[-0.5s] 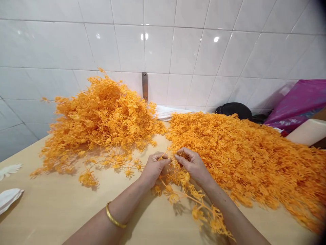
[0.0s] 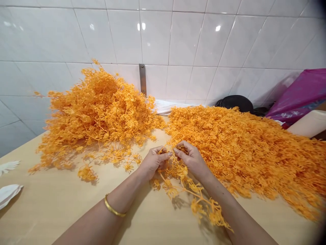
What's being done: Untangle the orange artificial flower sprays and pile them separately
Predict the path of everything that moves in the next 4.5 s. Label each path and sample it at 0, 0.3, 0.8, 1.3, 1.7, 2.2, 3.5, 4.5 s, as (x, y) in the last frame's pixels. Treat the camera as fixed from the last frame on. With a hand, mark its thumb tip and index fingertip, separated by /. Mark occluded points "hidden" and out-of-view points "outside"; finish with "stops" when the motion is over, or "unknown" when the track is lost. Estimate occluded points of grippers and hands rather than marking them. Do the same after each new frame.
orange artificial flower spray bunch: (187, 184) (188, 185) (194, 177) (190, 171) (185, 180) (180, 164) (180, 176) (174, 172)
left hand: (174, 153)/(167, 156) (174, 155)/(169, 156) (176, 155)/(172, 160) (169, 149)/(163, 155) (163, 144)/(159, 151) (160, 142)/(158, 148) (173, 154)/(169, 155) (168, 149)/(161, 157)
right hand: (174, 149)/(176, 152) (173, 151)/(176, 152) (189, 139)/(193, 144) (190, 139)/(190, 138) (169, 162)/(177, 164) (197, 137)/(200, 134) (178, 147)/(180, 152) (171, 152)/(170, 149)

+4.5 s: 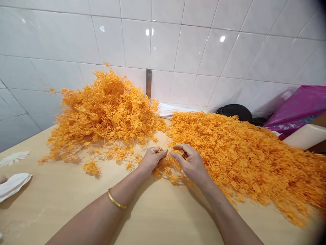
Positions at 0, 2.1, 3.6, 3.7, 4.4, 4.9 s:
orange artificial flower spray bunch: (174, 171) (181, 200) (172, 196) (172, 193) (178, 192) (174, 193)
left hand: (169, 150)/(162, 157) (168, 156)/(174, 149) (170, 153)/(168, 160) (165, 149)/(163, 156) (168, 153)/(169, 159) (166, 154)/(166, 160)
right hand: (173, 153)/(172, 151) (170, 159)/(167, 159) (176, 154)/(176, 157) (175, 157)/(176, 159) (174, 153)/(177, 160) (209, 139)/(209, 148)

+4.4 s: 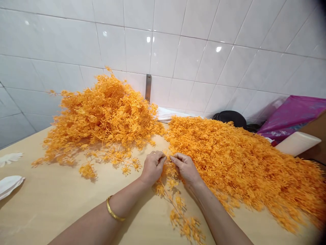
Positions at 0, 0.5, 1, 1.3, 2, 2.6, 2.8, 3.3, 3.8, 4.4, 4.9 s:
orange artificial flower spray bunch: (174, 197) (170, 198) (172, 198) (172, 199) (164, 204) (165, 200) (163, 200) (173, 193) (171, 186) (170, 178) (176, 192)
left hand: (165, 158)/(166, 164) (163, 158)/(164, 165) (169, 159)/(168, 163) (170, 160)/(167, 164) (172, 165)/(173, 169) (164, 152)/(162, 160) (165, 154)/(159, 163) (159, 161)/(160, 161) unknown
right hand: (171, 157)/(174, 165) (205, 144)/(205, 153) (180, 150)/(180, 152) (174, 153)/(176, 158) (171, 157)/(173, 166) (191, 150)/(189, 150) (173, 164)/(171, 159) (184, 156)/(185, 150) (183, 157)/(186, 157) (164, 163)/(162, 162) (166, 157)/(166, 157)

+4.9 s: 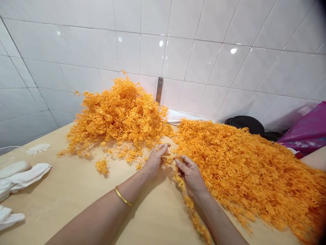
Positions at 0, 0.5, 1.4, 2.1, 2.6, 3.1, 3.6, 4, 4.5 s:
orange artificial flower spray bunch: (185, 195) (196, 195) (193, 201) (194, 200) (193, 204) (191, 203) (195, 199) (191, 200) (188, 198)
left hand: (168, 145)/(170, 145) (176, 156)/(173, 154) (175, 154)/(173, 158) (172, 153)/(172, 155) (174, 156)/(170, 155) (172, 153)/(170, 152) (172, 153)/(168, 154) (169, 152)/(167, 151) (176, 159)/(175, 160)

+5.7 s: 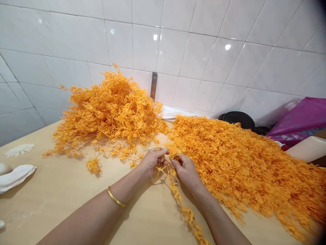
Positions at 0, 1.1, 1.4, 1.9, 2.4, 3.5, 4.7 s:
orange artificial flower spray bunch: (179, 200) (178, 197) (184, 194) (189, 198) (187, 199) (186, 200) (183, 201)
left hand: (169, 150)/(169, 155) (165, 152)/(160, 152) (170, 154)/(166, 153) (171, 155)/(167, 155) (173, 156)/(169, 157) (175, 158)/(172, 160) (177, 159)/(173, 163)
right hand: (173, 160)/(173, 163) (194, 147)/(192, 151) (183, 149)/(180, 149) (177, 153)/(180, 162) (173, 155)/(174, 162) (173, 157)/(174, 156) (188, 147)/(192, 153)

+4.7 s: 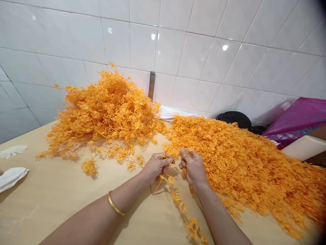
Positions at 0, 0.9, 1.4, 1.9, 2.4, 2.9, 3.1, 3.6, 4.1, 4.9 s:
orange artificial flower spray bunch: (180, 201) (183, 200) (183, 198) (188, 195) (193, 183) (185, 191) (180, 192) (161, 193) (178, 177) (179, 184)
left hand: (174, 159)/(171, 163) (174, 154)/(174, 161) (161, 149)/(166, 153) (162, 148)/(166, 152) (157, 143)/(166, 148) (165, 148)/(173, 151) (164, 148)/(172, 151) (162, 146)/(169, 152) (157, 144)/(161, 146) (157, 142)/(163, 148)
right hand: (186, 147)/(189, 153) (178, 149)/(181, 156) (192, 147)/(194, 146) (182, 152)/(182, 157) (192, 145)/(191, 153) (171, 156)/(170, 162) (175, 152)/(175, 161) (183, 147)/(184, 154) (179, 155)/(179, 152) (164, 164)/(168, 167)

